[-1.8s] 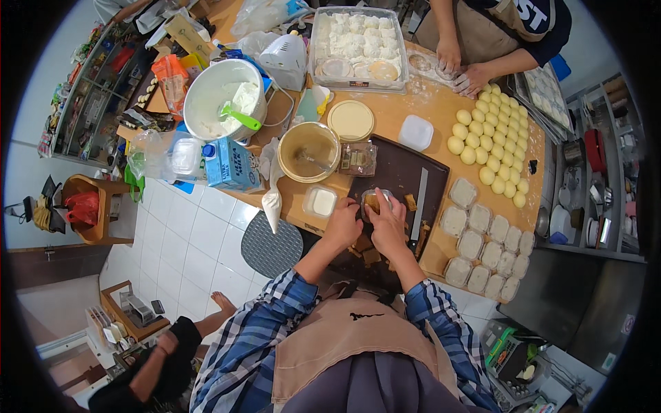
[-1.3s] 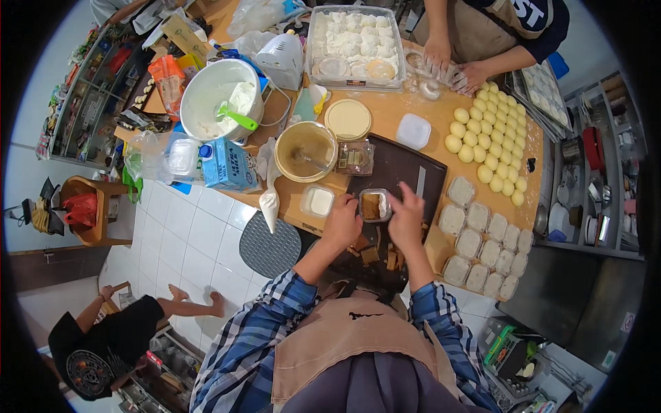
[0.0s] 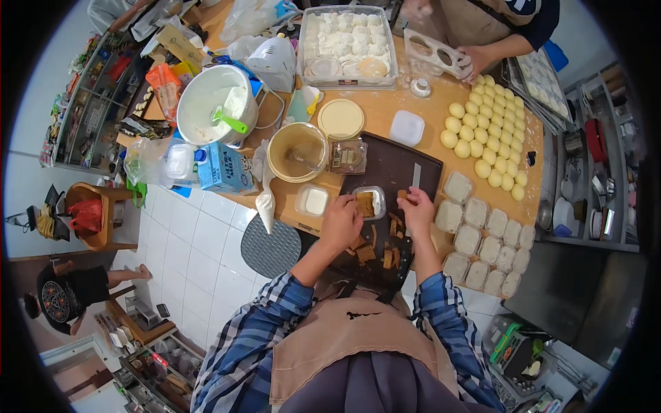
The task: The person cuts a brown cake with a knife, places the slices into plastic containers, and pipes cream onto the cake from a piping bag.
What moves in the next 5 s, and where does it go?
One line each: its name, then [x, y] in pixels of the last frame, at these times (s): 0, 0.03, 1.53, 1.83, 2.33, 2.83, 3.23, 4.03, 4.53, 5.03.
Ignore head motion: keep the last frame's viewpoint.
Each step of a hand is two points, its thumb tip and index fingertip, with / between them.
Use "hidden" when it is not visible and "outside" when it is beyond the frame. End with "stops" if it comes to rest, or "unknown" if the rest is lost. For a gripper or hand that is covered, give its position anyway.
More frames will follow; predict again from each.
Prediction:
narrow brown cake slice: [402, 194] [401, 194] [377, 195] stops
left hand: [360, 216]/[358, 203] [360, 216]/[357, 203] [358, 214]/[359, 204] [359, 214]/[358, 208] [362, 215]/[359, 208] [359, 216]/[359, 205] [359, 216]/[359, 205] [360, 212]/[365, 197] [362, 214]/[369, 192] [363, 213]/[370, 191]
right hand: [401, 200]/[410, 188] [400, 199]/[408, 188] [380, 198]/[385, 191] [379, 198]/[383, 192] [381, 197]/[384, 194] [380, 195]/[381, 190] [384, 196]/[389, 192] [381, 207]/[381, 195] [381, 204]/[379, 193] [383, 201]/[381, 194]

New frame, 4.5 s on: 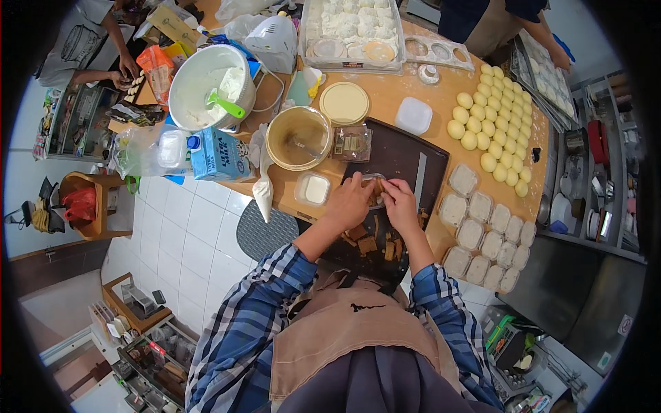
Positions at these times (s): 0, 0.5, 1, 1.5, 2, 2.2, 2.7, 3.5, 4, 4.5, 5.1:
long serrated knife with black handle: [418, 192] [418, 192] [418, 192] [420, 200] [436, 227] [417, 236] [404, 261] [402, 260] [403, 260] [402, 256] [413, 242]
left hand: [364, 203]/[372, 180] [365, 203]/[374, 180] [380, 258]/[383, 244] [387, 256]/[393, 241] [388, 246]/[383, 238] [387, 231]/[386, 222] [390, 231]/[392, 225] [388, 229]/[390, 222] [390, 232]/[393, 226] [388, 235]/[390, 228] [380, 235]/[379, 227]
right hand: [384, 194]/[383, 182] [386, 191]/[384, 183] [409, 227]/[417, 222] [408, 229]/[419, 218] [423, 255]/[427, 245] [413, 273]/[418, 262] [402, 293]/[407, 280] [400, 291]/[406, 278] [400, 286]/[406, 273] [397, 286]/[402, 273] [404, 279]/[411, 265]

